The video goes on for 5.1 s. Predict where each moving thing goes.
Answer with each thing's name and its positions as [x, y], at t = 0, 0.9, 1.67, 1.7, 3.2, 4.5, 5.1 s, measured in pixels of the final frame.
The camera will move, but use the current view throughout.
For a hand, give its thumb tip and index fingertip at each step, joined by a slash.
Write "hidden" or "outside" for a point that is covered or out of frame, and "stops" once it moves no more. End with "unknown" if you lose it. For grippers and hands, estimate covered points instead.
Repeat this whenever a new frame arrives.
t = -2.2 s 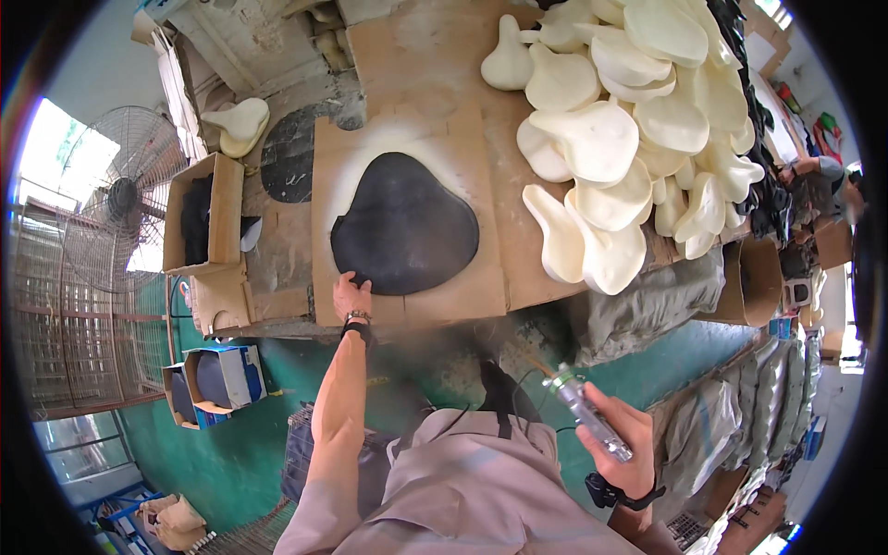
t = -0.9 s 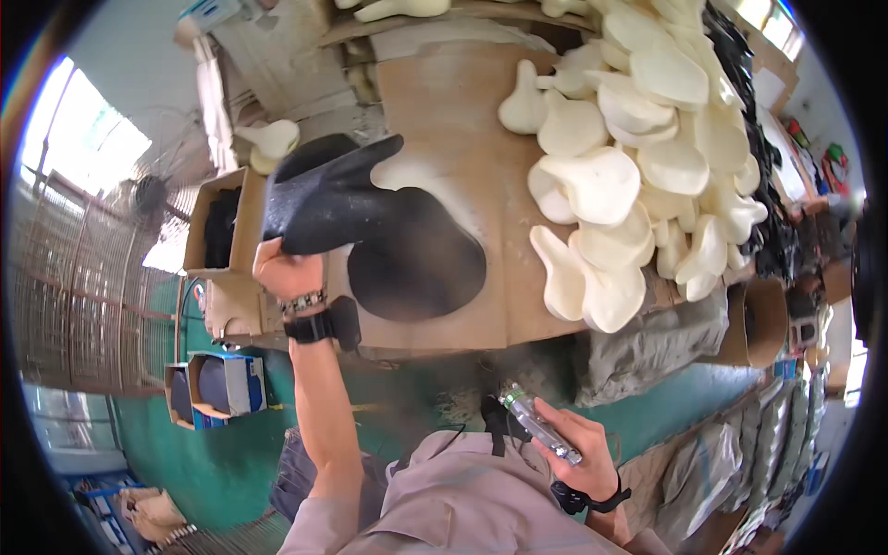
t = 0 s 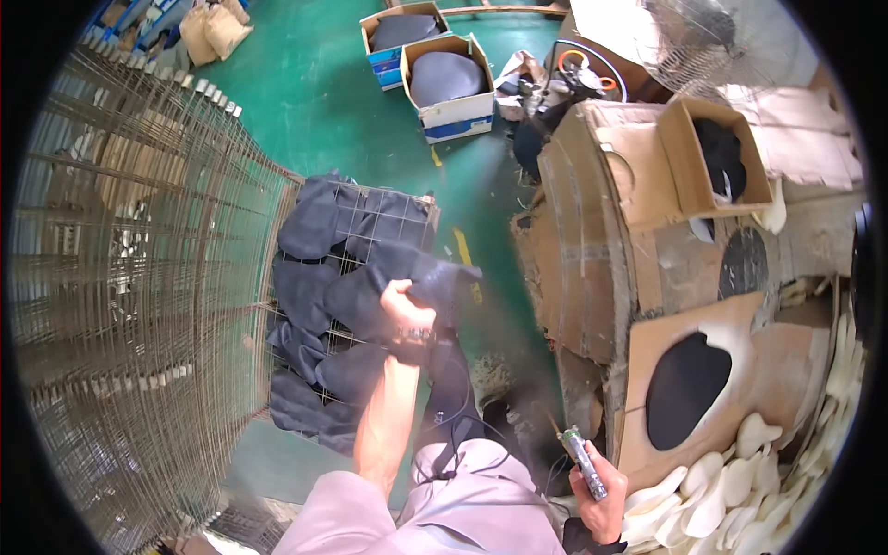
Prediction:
metal spray gun: [581, 462] [484, 350] [481, 349] [482, 349] [560, 411] [570, 427] [625, 521]
black saddle cover: [423, 282] [380, 210] [381, 203] [385, 208] [386, 222] [386, 222] hidden
wire grid rack tray: hidden hidden hidden hidden [119, 340] [308, 364] [469, 359]
left hand: [406, 280]/[407, 277] [362, 232]/[362, 228] [363, 246]/[355, 243] [365, 250]/[353, 249] [210, 326]/[195, 318] [394, 381]/[394, 378] [433, 362]/[437, 354]
right hand: [576, 474]/[589, 446] [490, 359]/[488, 340] [488, 358]/[484, 338] [489, 358]/[485, 338] [561, 422]/[547, 398] [569, 441]/[572, 413] [612, 528]/[636, 514]

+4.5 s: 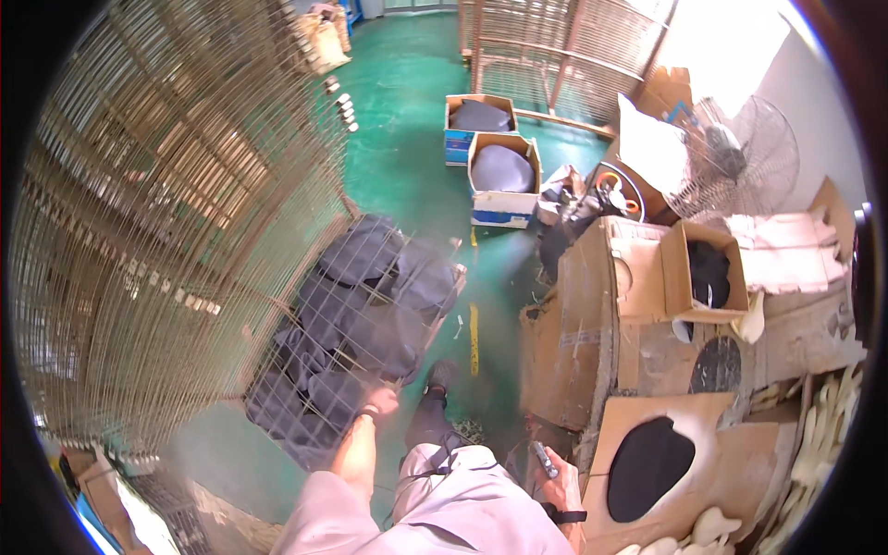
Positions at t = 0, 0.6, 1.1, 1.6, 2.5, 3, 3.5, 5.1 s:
metal spray gun: [544, 461] outside outside outside outside outside outside outside
wire grid rack tray: [355, 340] [480, 376] stops
left hand: [391, 404]/[391, 403] [430, 398]/[434, 394] [479, 401]/[485, 397] [462, 396]/[465, 391] [487, 398]/[490, 398] [483, 393]/[489, 392] [499, 387]/[502, 386] [482, 389]/[490, 386]
right hand: [541, 472]/[547, 449] outside/[592, 552] outside outside outside outside outside outside

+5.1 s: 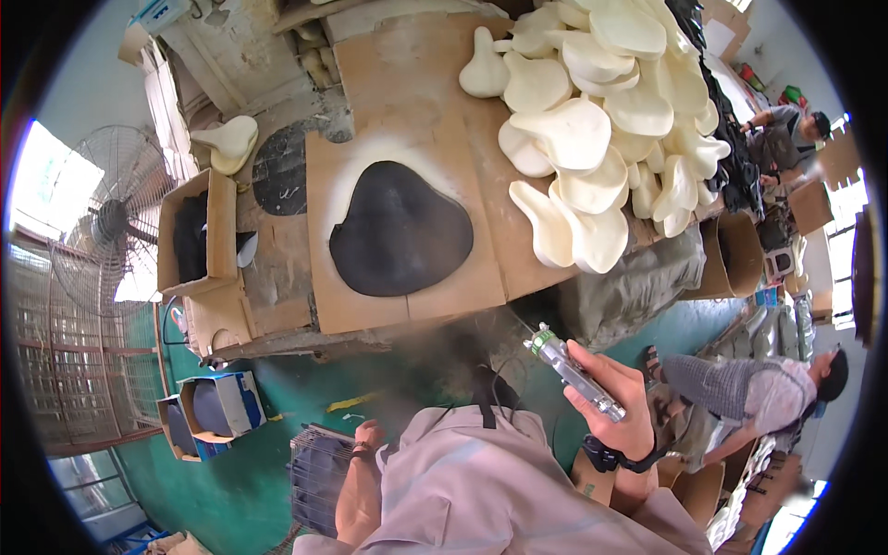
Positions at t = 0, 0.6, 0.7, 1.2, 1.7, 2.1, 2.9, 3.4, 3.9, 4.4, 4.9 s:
metal spray gun: [574, 373] [571, 394] [563, 392] [610, 393] [590, 368] [577, 368] [509, 446] [369, 512] [353, 507] [377, 492] [564, 407]
black saddle cover: [400, 232] [400, 232] [400, 232] [414, 229] [421, 216] [382, 166] [348, 480] [326, 517] [302, 528] [316, 511] [316, 511]
left hand: [382, 427]/[380, 417] [361, 373]/[363, 370] [360, 352]/[363, 349] [368, 284]/[360, 279] [362, 241]/[362, 246] [320, 154]/[324, 147] [346, 510]/[342, 499] [323, 539]/[323, 533] outside/[313, 552] [397, 473]/[397, 471] [388, 454]/[389, 453]
right hand: [575, 396]/[577, 348] [568, 412]/[574, 368] [555, 415]/[562, 370] [606, 406]/[614, 367] [586, 389]/[594, 343] [581, 389]/[581, 344] [521, 456]/[491, 434] [375, 522]/[361, 501] [357, 511]/[348, 501] [386, 501]/[368, 484] [565, 424]/[566, 387]

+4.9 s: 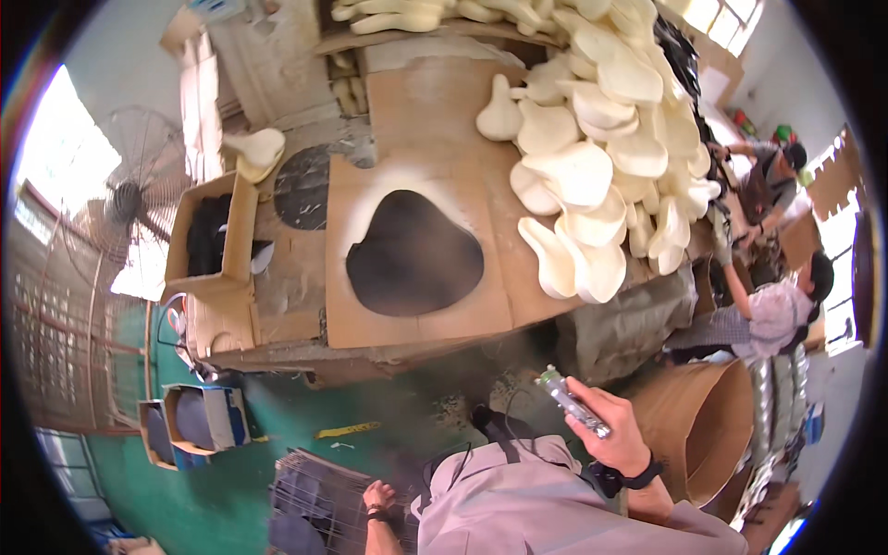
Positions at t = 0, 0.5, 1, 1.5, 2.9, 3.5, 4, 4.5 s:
metal spray gun: [572, 402] [585, 353] [584, 376] [623, 357] [598, 350] [610, 352] [594, 374] [621, 368]
left hand: [379, 481]/[380, 480] [388, 455]/[386, 451] [389, 468]/[385, 464] [386, 446]/[383, 441] [392, 454]/[387, 451] [390, 449]/[388, 447] [364, 348]/[363, 343] [375, 305]/[366, 298]
right hand: [573, 421]/[573, 381] [586, 369]/[585, 326] [588, 392]/[577, 352] [620, 373]/[622, 339] [596, 372]/[597, 327] [608, 371]/[611, 331] [594, 394]/[594, 351] [617, 384]/[621, 345]

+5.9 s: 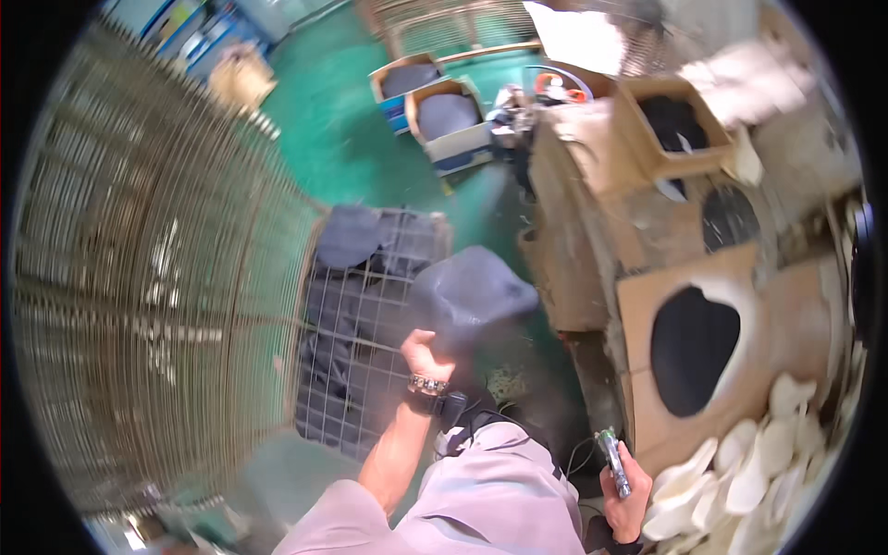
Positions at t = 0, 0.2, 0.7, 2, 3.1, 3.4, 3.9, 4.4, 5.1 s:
metal spray gun: [613, 462] [559, 402] [475, 336] [660, 519] [661, 527] [678, 520] [687, 498] [688, 509] [673, 520]
black saddle cover: [472, 294] [366, 304] [298, 277] [464, 264] stops
left hand: [427, 329]/[439, 314] [366, 327]/[371, 316] [304, 315]/[304, 308] [472, 324]/[469, 332] [506, 327]/[497, 331] [528, 319]/[517, 321] [496, 327]/[487, 331] [511, 321]/[505, 327] [510, 329]/[504, 331]
right hand: [608, 472]/[621, 444] [556, 415]/[562, 386] [473, 348]/[476, 326] [644, 522]/[674, 514] [649, 531]/[675, 520] [669, 522]/[691, 515] [675, 504]/[704, 489] [671, 514]/[700, 500] [661, 525]/[693, 509]

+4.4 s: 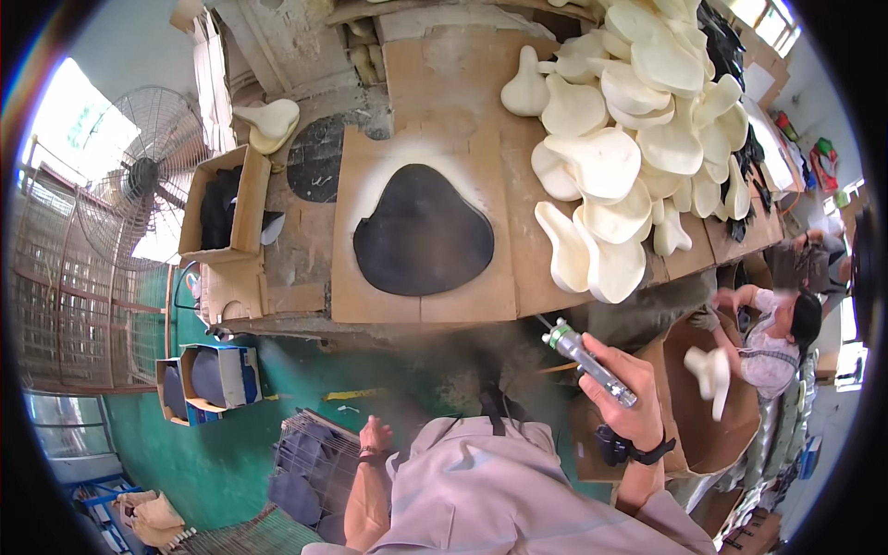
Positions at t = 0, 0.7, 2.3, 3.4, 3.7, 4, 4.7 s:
metal spray gun: [590, 364] [594, 388] [586, 380] [533, 474] [447, 538] [406, 550] outside
black saddle cover: [423, 233] [423, 233] [417, 228] [367, 532] outside outside outside
left hand: [373, 416]/[382, 418] [380, 419]/[385, 420] [368, 252]/[367, 251] outside/[374, 547] outside outside [411, 480]/[413, 476]
right hand: [584, 389]/[585, 344] [595, 401]/[593, 357] [583, 395]/[591, 357] [540, 481]/[510, 466] [458, 543]/[430, 530] outside/[395, 544] outside

